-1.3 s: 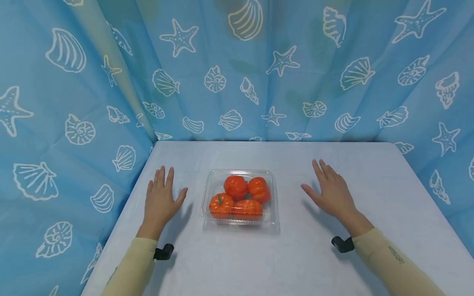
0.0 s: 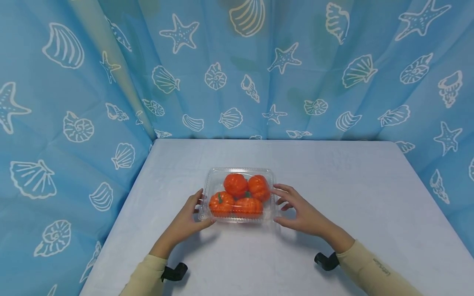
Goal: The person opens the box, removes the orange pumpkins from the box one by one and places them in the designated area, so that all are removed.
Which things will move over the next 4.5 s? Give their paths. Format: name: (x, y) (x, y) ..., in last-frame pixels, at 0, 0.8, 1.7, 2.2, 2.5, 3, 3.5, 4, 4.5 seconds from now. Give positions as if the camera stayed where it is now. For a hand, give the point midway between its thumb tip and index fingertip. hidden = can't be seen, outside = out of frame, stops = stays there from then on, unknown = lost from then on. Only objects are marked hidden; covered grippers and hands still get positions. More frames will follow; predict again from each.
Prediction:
right hand: (274, 203) (268, 202) (267, 202) (266, 202) (266, 202) (265, 201) (264, 200) (265, 199) (268, 198)

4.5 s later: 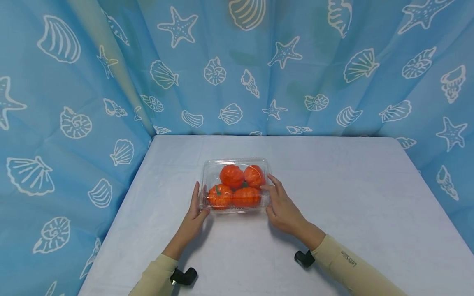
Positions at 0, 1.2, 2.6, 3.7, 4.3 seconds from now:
left hand: (210, 192) (208, 194) (209, 197) (206, 200) (205, 201)
right hand: (268, 194) (267, 198) (271, 184) (272, 162) (271, 148)

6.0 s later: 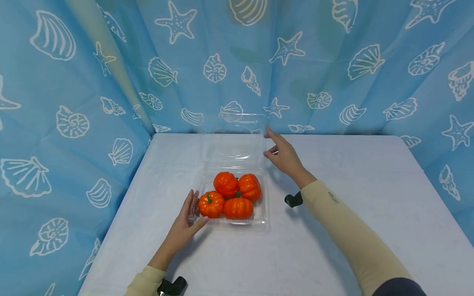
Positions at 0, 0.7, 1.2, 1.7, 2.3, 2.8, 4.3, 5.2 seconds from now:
right hand: (268, 140) (267, 149) (267, 152) (267, 153) (268, 155) (265, 160) (246, 186) (251, 185)

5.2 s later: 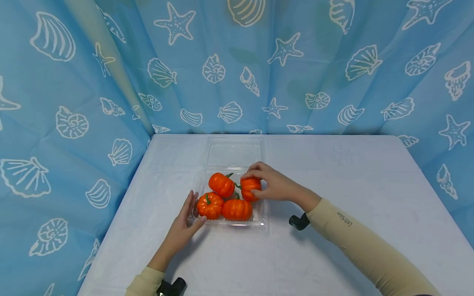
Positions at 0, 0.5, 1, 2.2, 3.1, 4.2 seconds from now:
small orange pumpkin: (251, 188) (249, 188) (249, 189) (251, 184) (271, 172) (285, 173)
right hand: (250, 185) (251, 187) (249, 188) (255, 180) (277, 168) (292, 170)

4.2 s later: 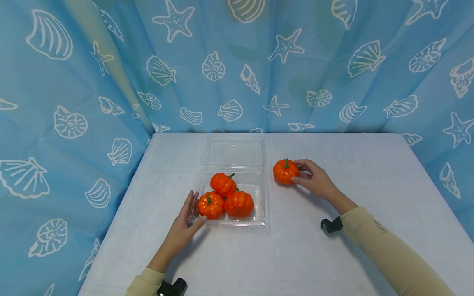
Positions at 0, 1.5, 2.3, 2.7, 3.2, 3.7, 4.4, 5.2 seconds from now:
right hand: (293, 169) (288, 166) (267, 173) (254, 183) (245, 196) (249, 197) (246, 202) (247, 202)

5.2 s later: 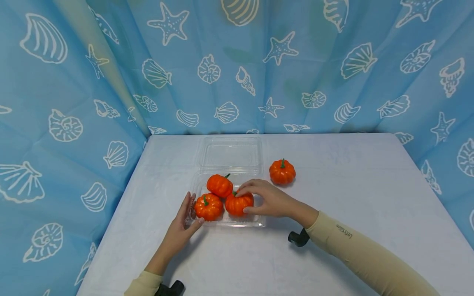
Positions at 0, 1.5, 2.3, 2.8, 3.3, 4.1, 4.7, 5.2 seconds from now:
small orange pumpkin: (239, 204) (255, 183) (280, 173) (302, 168) (311, 169) (307, 171) stops
right hand: (244, 202) (261, 186) (285, 177) (307, 172) (315, 172) (311, 175) (312, 176) (307, 173)

